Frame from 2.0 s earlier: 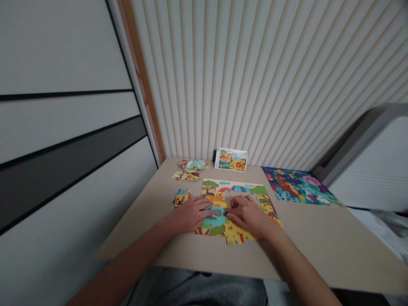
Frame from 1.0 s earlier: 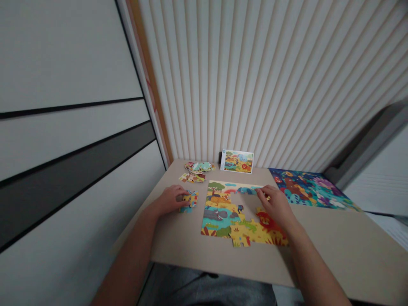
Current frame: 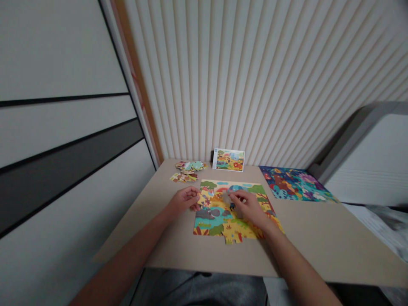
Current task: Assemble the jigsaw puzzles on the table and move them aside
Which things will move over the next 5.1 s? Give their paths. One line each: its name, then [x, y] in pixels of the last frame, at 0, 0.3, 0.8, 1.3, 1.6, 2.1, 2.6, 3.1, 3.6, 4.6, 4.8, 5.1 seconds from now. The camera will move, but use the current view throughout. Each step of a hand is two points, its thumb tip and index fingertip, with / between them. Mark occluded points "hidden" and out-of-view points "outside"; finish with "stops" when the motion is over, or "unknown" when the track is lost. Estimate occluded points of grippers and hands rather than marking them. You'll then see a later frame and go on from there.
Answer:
yellow and pink puzzle piece: [205, 199] [215, 206] [231, 195] [228, 196] stops
blue elephant puzzle piece: hidden hidden hidden hidden hidden hidden [182, 197] [182, 196] [184, 196] [190, 192] [192, 194] [198, 203]
left hand: [201, 197]/[199, 195] [210, 206]/[207, 204] [192, 195]/[192, 197] [195, 199]/[194, 202] [195, 201]/[194, 204] [195, 200]/[193, 203] [175, 190]/[174, 192] [182, 201]/[180, 193] [182, 201]/[182, 194] [186, 194]/[186, 196] [188, 195]/[188, 192] [195, 201]/[196, 201]
right hand: [232, 195]/[228, 197] [222, 200]/[221, 199] [236, 191]/[238, 193] [232, 192]/[233, 193] [230, 195]/[229, 196] [234, 194]/[232, 196] [249, 186]/[248, 191] [251, 184]/[250, 188] [249, 186]/[247, 189] [247, 187]/[245, 191] [246, 188]/[244, 191] [232, 197]/[230, 201]

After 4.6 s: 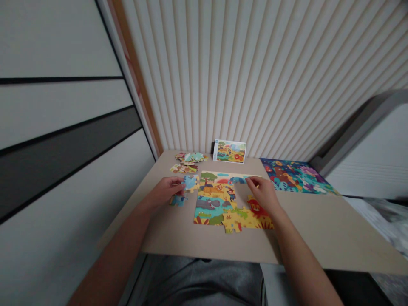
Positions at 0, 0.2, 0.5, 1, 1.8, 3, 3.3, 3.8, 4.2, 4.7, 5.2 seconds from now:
blue elephant puzzle piece: [190, 183] [192, 185] [198, 194] [210, 203] [210, 195] [239, 186] stops
left hand: [186, 185]/[186, 187] [189, 186]/[188, 184] [196, 192]/[196, 192] [207, 202]/[208, 198] [203, 192]/[205, 188] [203, 193]/[204, 194] [204, 192]/[204, 194] [204, 193]/[204, 195] [204, 194]/[205, 195] [187, 182]/[188, 181] [184, 199]/[181, 189]
right hand: [248, 179]/[245, 182] [247, 179]/[245, 183] [233, 188]/[231, 193] [213, 204]/[217, 211] [217, 200]/[214, 200] [246, 189]/[244, 183] [247, 189]/[244, 185] [248, 189]/[244, 186] [246, 189]/[243, 186] [240, 190]/[237, 190] [259, 176]/[257, 177]

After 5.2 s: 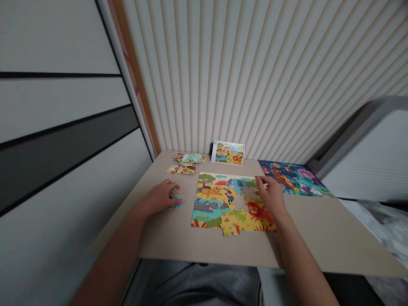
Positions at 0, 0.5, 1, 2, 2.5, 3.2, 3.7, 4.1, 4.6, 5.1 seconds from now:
yellow puzzle piece: [231, 229] [231, 229] [230, 227] [240, 201] stops
light blue puzzle piece: [178, 200] [177, 202] [181, 201] [183, 199] [184, 198] [185, 195] [222, 208] [249, 187] [253, 191] [252, 191]
left hand: [181, 200]/[179, 191] [181, 197]/[176, 194] [182, 192]/[175, 195] [182, 191]/[175, 196] [178, 208]/[181, 191] [183, 199]/[181, 191] [214, 210]/[211, 204] [199, 194]/[202, 191] [199, 196]/[200, 197] [200, 196]/[200, 199]
right hand: [258, 178]/[255, 179] [257, 179]/[254, 179] [233, 230]/[227, 211] [243, 197]/[242, 196] [242, 200]/[240, 198] [241, 202]/[237, 202] [227, 216]/[226, 212] [253, 192]/[248, 193] [258, 194]/[255, 196] [255, 192]/[256, 196]

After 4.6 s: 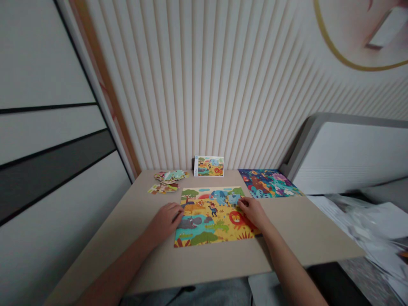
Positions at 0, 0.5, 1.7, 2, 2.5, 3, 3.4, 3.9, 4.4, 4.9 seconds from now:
yellow safari jigsaw puzzle: [216, 214] [216, 214] [216, 214] [216, 214] [216, 214] [214, 212] [214, 201] stops
left hand: [182, 214]/[184, 215] [183, 214]/[184, 217] [183, 215]/[184, 217] [183, 215]/[184, 217] [183, 215]/[184, 217] [185, 216]/[187, 203] [186, 202]/[189, 193] [190, 207]/[191, 198] [186, 211]/[188, 199] [180, 230]/[182, 214]
right hand: [239, 202]/[237, 204] [237, 200]/[238, 204] [239, 195]/[237, 192] [234, 196]/[234, 192] [232, 199]/[230, 196] [227, 203]/[229, 193] [225, 194]/[228, 186] [225, 193]/[226, 186] [227, 201]/[230, 191] [242, 221]/[242, 208]

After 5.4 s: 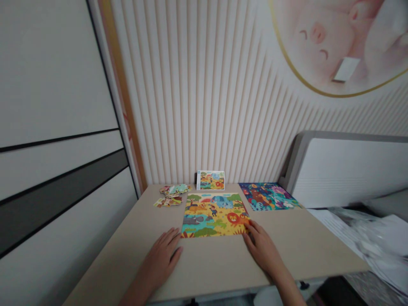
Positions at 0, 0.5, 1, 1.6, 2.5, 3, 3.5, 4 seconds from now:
yellow safari jigsaw puzzle: [215, 214] [215, 214] [215, 215] [213, 229] [225, 236] [234, 240] [237, 243] [245, 246]
left hand: [181, 249]/[184, 234] [184, 233]/[188, 221] [188, 215]/[192, 207] [184, 219]/[191, 215] [192, 236]/[201, 224] [197, 249]/[207, 227] [201, 258]/[212, 233] [211, 265]/[224, 239]
right hand: [246, 234]/[245, 225] [245, 235]/[244, 225] [233, 213]/[233, 203] [232, 235]/[236, 222] [247, 243]/[249, 228] [255, 242]/[256, 227] [260, 243]/[259, 227] [264, 244]/[265, 233]

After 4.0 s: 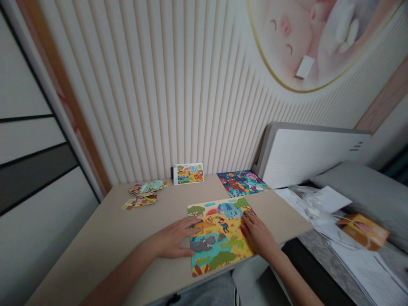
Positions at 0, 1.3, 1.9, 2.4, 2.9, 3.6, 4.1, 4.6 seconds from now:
yellow safari jigsaw puzzle: [224, 232] [247, 226] [253, 222] [258, 219] [262, 218] [264, 218] [266, 211] [266, 211]
left hand: [193, 258]/[204, 230] [226, 253]/[233, 228] [240, 245]/[244, 222] [247, 239]/[250, 219] [254, 236]/[253, 219] [255, 235]/[254, 217] [224, 226]/[230, 209] [147, 196]/[142, 185]
right hand: [241, 226]/[241, 216] [260, 223]/[259, 212] [269, 221]/[266, 210] [275, 218]/[272, 208] [280, 217]/[275, 207] [299, 215]/[294, 214] [273, 205]/[271, 196] [165, 195]/[163, 188]

